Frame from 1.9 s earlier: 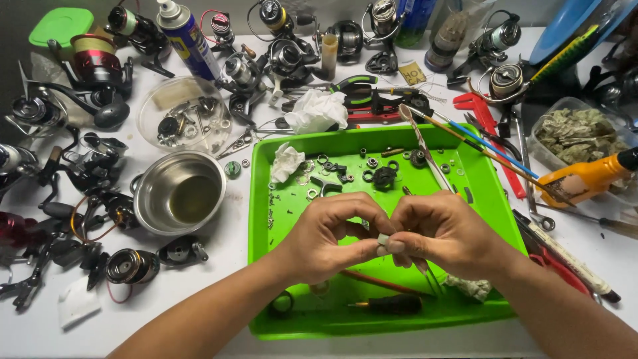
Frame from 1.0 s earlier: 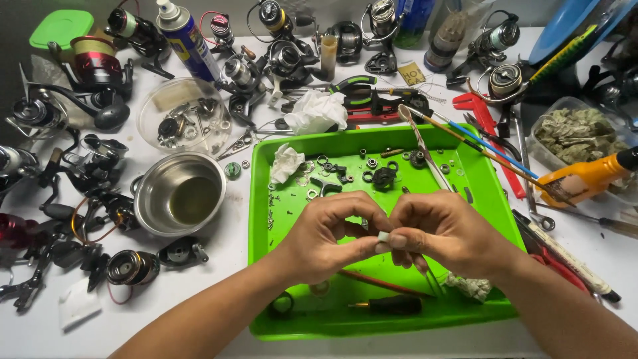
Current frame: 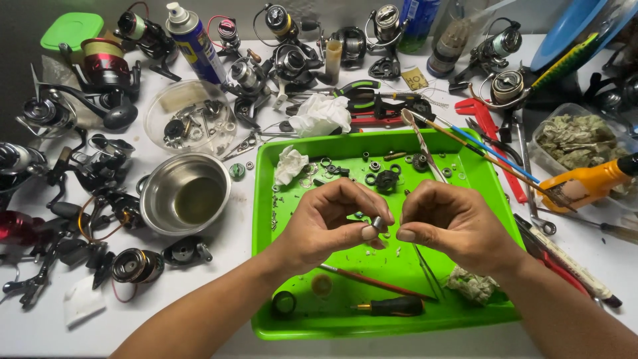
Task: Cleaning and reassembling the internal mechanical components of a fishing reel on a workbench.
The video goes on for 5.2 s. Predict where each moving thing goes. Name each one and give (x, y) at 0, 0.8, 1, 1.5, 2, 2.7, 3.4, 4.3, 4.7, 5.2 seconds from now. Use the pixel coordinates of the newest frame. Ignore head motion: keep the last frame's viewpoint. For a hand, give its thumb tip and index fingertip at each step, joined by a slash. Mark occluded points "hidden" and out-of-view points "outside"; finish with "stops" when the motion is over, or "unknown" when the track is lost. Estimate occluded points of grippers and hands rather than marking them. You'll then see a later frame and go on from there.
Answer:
small silver metal bushing: (377, 222) (378, 222) (379, 226) (382, 239) (374, 220) (382, 236) (390, 243) (387, 241) (393, 241) (387, 239)
left hand: (375, 231)/(373, 216) (378, 231)/(376, 217) (379, 236)/(378, 220) (384, 246)/(382, 232) (375, 231)/(374, 216) (381, 239)/(386, 229) (385, 246)/(390, 235) (384, 240)/(390, 229) (389, 244)/(394, 233) (388, 243)/(393, 233)
right hand: (400, 226)/(398, 221) (389, 241)/(401, 237) (395, 245)/(411, 244) (383, 256)/(410, 257) (398, 222)/(392, 229) (390, 236)/(391, 242) (395, 234)/(393, 248) (392, 235)/(384, 242) (396, 235)/(393, 245) (392, 239)/(388, 246)

